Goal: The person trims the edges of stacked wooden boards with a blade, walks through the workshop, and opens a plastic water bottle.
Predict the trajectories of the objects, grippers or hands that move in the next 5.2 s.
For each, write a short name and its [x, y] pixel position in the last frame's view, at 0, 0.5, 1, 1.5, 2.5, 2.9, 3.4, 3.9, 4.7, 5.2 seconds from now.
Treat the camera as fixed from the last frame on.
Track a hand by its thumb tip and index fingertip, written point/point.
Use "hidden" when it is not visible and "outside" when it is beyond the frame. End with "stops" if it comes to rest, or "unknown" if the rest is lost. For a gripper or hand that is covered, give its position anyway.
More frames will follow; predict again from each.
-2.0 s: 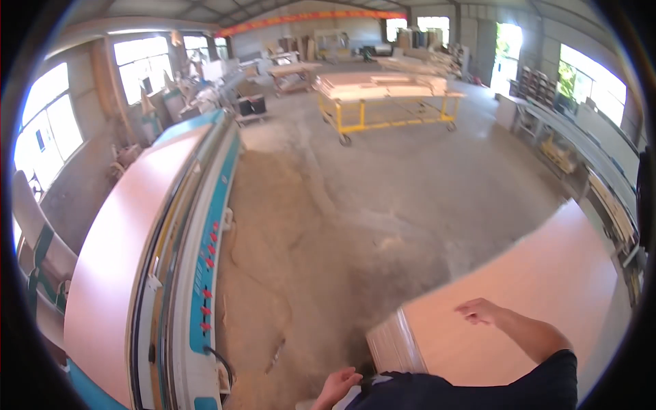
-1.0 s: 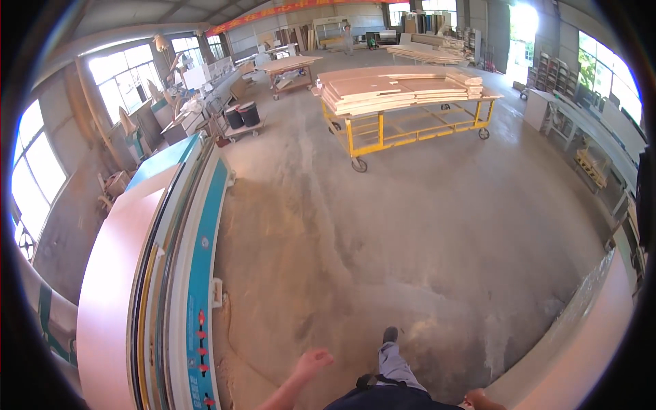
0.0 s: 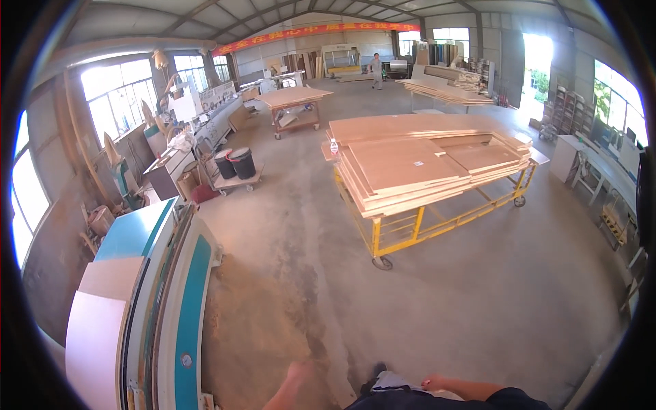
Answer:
clear plastic water bottle with red and white label: [334, 148] [334, 148] [334, 148] [334, 148] [305, 154] [294, 152] [294, 163] [301, 161] [305, 127] [294, 107]
left hand: [310, 368]/[309, 368] [283, 351]/[283, 355] [262, 271]/[262, 273] [258, 225]/[259, 229] [303, 138]/[308, 138] [296, 143]/[298, 144] [302, 155]/[302, 158] [299, 144]/[303, 146] [304, 148]/[300, 151] [298, 175]/[299, 177]
right hand: [421, 389]/[423, 388] [352, 287]/[351, 288] [317, 205]/[323, 203] [329, 165]/[344, 163] [298, 153]/[308, 155] [289, 156]/[297, 158] [288, 162]/[295, 163] [294, 157]/[301, 159] [298, 115]/[304, 110] [290, 90]/[291, 83]

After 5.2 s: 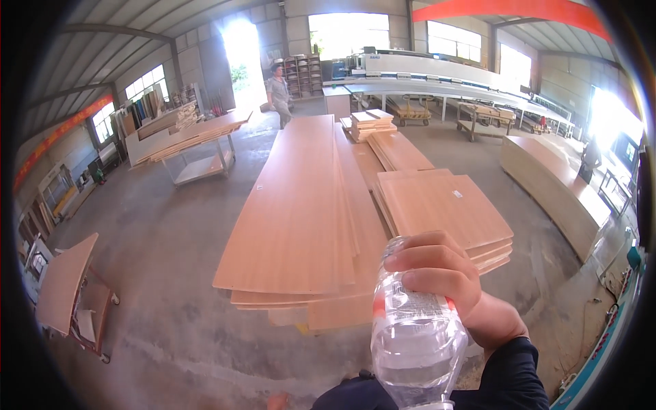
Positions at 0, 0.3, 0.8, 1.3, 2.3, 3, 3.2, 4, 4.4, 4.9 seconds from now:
clear plastic water bottle with red and white label: [415, 323] [415, 310] [403, 283] [328, 295] [281, 295] [307, 334] [305, 332] [305, 322] [288, 304] [278, 298]
left hand: [288, 392]/[286, 390] [293, 385]/[292, 384] [292, 387]/[291, 385] outside outside outside outside [301, 407]/outside stops
right hand: [391, 309]/[403, 276] [396, 296]/[408, 271] [386, 273]/[396, 249] [265, 319]/[239, 295] [200, 343]/[160, 318] [247, 351]/[219, 324] [252, 348]/[224, 318] [238, 334]/[212, 303] [218, 316]/[193, 294] [196, 321]/[167, 298]

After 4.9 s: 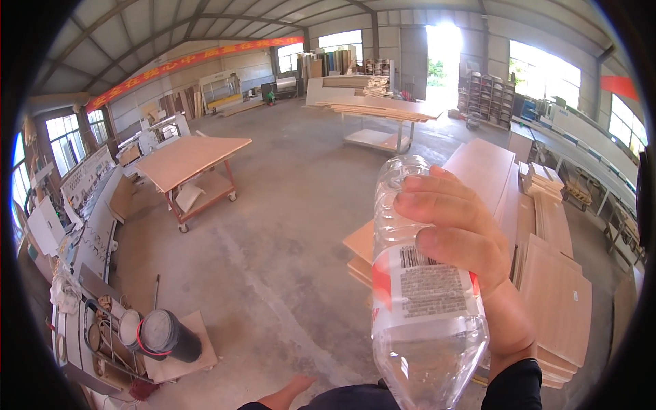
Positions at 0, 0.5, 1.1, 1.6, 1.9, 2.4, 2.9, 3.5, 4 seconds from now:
clear plastic water bottle with red and white label: [424, 287] [396, 323] [386, 324] [390, 306] [425, 281] [472, 261] [506, 259] [578, 281] [593, 289]
left hand: [317, 379]/[310, 382] [317, 384]/[315, 382] [317, 381]/[308, 386] [316, 379]/[307, 382] [318, 378]/[310, 379] [327, 369]/[318, 372] [336, 365]/[326, 366] [360, 356]/[353, 355] [373, 354]/[365, 352]
right hand: [412, 265]/[413, 234] [378, 307]/[384, 276] [371, 318]/[375, 284] [375, 294]/[380, 264] [414, 268]/[419, 239] [463, 246]/[471, 218] [492, 239]/[519, 223] [568, 263]/[597, 247] [583, 268]/[616, 251]

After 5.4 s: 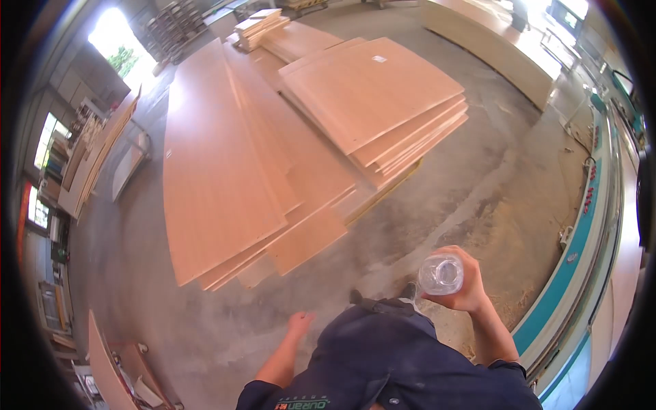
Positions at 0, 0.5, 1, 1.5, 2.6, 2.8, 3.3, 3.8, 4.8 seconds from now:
clear plastic water bottle with red and white label: [439, 277] [547, 245] hidden hidden [496, 258] [488, 260] [453, 261] [416, 229] [380, 205]
small white bottle cap: hidden hidden hidden hidden [501, 248] [490, 248] [438, 249] [402, 208] hidden
left hand: [314, 314]/[307, 323] [349, 290]/[345, 305] [360, 285]/[353, 296] [370, 287]/[366, 281] [499, 251]/[488, 238] [492, 258]/[482, 242] [443, 256]/[431, 252] [400, 215]/[402, 206] [370, 196]/[361, 200]
right hand: [423, 296]/[433, 259] [535, 243]/[553, 197] unknown

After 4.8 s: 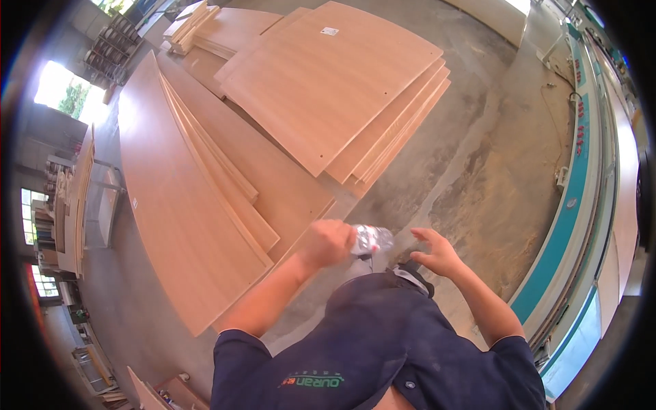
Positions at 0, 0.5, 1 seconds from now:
clear plastic water bottle with red and white label: [369, 240] [347, 198] [347, 200]
left hand: [356, 234]/[346, 240] [344, 191]/[332, 190] [407, 238]/[399, 218]
right hand: [412, 260]/[413, 234] [435, 283]/[436, 266] [474, 275]/[474, 261]

